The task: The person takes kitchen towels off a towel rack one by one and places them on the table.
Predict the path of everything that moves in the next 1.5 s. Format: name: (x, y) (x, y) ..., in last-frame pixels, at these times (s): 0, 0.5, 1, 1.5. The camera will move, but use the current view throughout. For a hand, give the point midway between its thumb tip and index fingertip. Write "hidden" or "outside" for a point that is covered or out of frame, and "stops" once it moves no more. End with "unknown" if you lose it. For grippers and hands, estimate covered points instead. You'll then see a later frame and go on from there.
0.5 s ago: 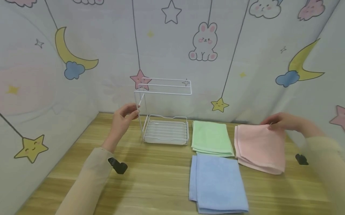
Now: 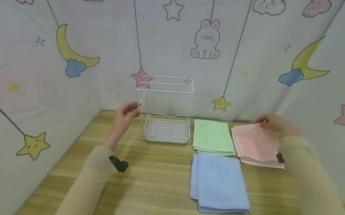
right hand: (252, 124) (249, 125) (246, 128) (242, 131)

